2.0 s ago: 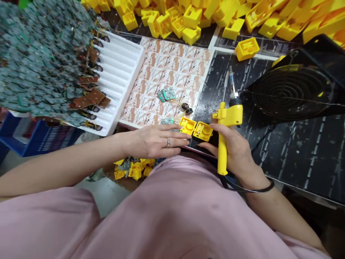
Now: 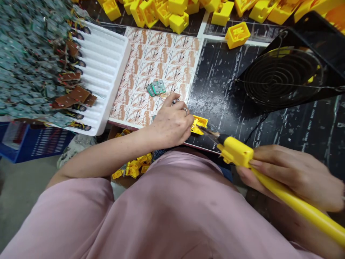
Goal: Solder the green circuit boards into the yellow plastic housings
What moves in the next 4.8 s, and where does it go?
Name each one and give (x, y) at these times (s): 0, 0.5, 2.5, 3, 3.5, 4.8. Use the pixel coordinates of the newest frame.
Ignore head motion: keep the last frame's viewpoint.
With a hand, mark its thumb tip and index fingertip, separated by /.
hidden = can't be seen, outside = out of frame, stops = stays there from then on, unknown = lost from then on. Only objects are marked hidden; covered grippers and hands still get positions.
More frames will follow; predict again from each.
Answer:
yellow soldering gun: (237, 154) (239, 148) (265, 119) (260, 108) (254, 95) (219, 83)
yellow plastic housing: (238, 35) (238, 35) (238, 35) (205, 107) (205, 107) (200, 106)
green circuit board: (151, 90) (151, 90) hidden hidden (148, 85) (151, 113)
left hand: (190, 123)/(185, 125) (189, 121)/(186, 124) (228, 42)/(233, 26) (201, 83)/(200, 79) (159, 89)/(162, 91) (155, 106)/(153, 102)
right hand: (240, 170)/(245, 168) (238, 157)/(248, 148) (253, 128)/(285, 115) unknown

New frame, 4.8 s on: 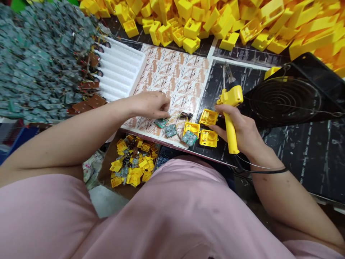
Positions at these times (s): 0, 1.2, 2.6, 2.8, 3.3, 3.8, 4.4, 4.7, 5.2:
yellow soldering gun: (230, 101) (230, 101) hidden (271, 141) (236, 130) (232, 130) (244, 130) (246, 132) (236, 135)
left hand: (166, 116)/(164, 112) (172, 94)/(173, 95) (196, 107)/(196, 109) (198, 107)/(195, 109) (199, 107)/(195, 110) (199, 108)/(195, 111) (201, 106)/(196, 108) (197, 107)/(195, 108) (197, 112)/(193, 114)

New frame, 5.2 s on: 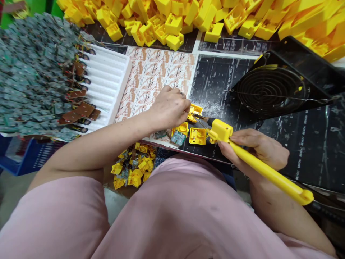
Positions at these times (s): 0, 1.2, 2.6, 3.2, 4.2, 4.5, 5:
yellow soldering gun: (221, 132) (250, 124) (252, 105) (187, 74) (237, 111) (212, 120) (197, 125)
yellow plastic housing: (195, 113) (203, 113) (199, 122) stops
yellow plastic housing: (175, 41) (175, 41) (174, 103) (176, 105) (182, 107) stops
left hand: (185, 111)/(183, 112) (195, 121)/(202, 108) (170, 98)/(178, 97) (156, 126)/(159, 124) (170, 106)/(173, 106) stops
right hand: (218, 141)/(232, 145) (245, 132)/(271, 119) (222, 124)/(234, 100) (182, 115)/(177, 93) (240, 130)/(260, 95) (215, 128)/(222, 109) (196, 137)/(203, 137)

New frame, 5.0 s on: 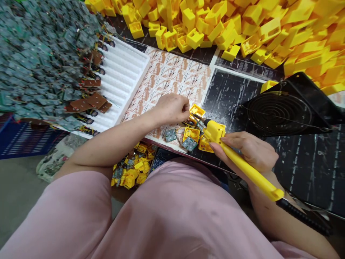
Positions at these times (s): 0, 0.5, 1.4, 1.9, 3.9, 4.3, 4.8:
yellow soldering gun: (215, 133) (218, 131) (223, 127) (236, 124) (255, 130) (258, 131) (262, 129)
bunch of yellow housings: hidden hidden hidden hidden hidden (195, 83) (185, 77)
yellow plastic housing: hidden hidden hidden hidden hidden (206, 104) (206, 113)

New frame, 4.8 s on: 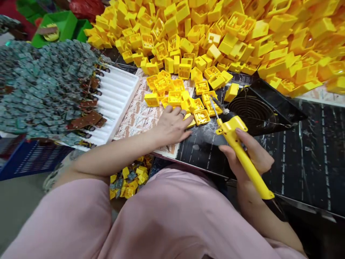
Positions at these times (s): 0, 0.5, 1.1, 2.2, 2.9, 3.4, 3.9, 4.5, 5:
yellow soldering gun: (232, 130) (210, 109) (205, 123) (208, 129) (207, 129) (206, 129) (178, 120) (204, 135) (228, 154)
yellow plastic housing: hidden hidden (173, 125) (174, 137) (174, 137) (174, 137) (173, 137) (174, 145) (174, 145)
yellow plastic housing: (189, 120) (188, 141) (185, 139) (189, 142) stops
yellow plastic housing: (202, 117) (201, 118) hidden (201, 145) (198, 147) (195, 147) (196, 149) stops
green circuit board: hidden hidden hidden hidden (94, 103) (133, 98) (145, 111) (148, 141) (153, 143)
left hand: (191, 128)/(190, 116) (194, 139)/(184, 132) (174, 130)/(172, 121) unknown
right hand: (219, 148)/(237, 130) (206, 124)/(200, 117) (185, 145)/(192, 132) (195, 148)/(194, 132) (193, 147)/(193, 132) (192, 147)/(193, 134) (173, 145)/(169, 132) (187, 150)/(188, 147) (231, 178)/(246, 139)

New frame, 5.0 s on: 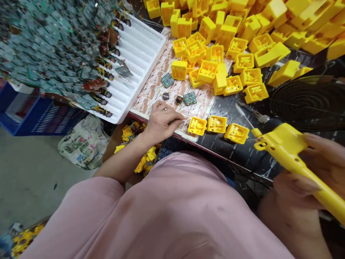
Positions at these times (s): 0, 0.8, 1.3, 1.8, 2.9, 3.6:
yellow soldering gun: (283, 145) (233, 148) (249, 146) (244, 144) (231, 145) (233, 148)
green circuit board: (174, 121) (182, 125) (184, 125) (178, 124) hidden hidden
left hand: (183, 118)/(182, 120) (188, 125)/(186, 129) (188, 126)/(186, 128) (187, 127)/(186, 122) (195, 116)/(190, 120) (195, 118)/(192, 121)
right hand: (286, 173)/(320, 130) (232, 157)/(244, 159) (241, 156)/(255, 156) (240, 152)/(261, 140) (228, 152)/(237, 156) (232, 157)/(241, 160)

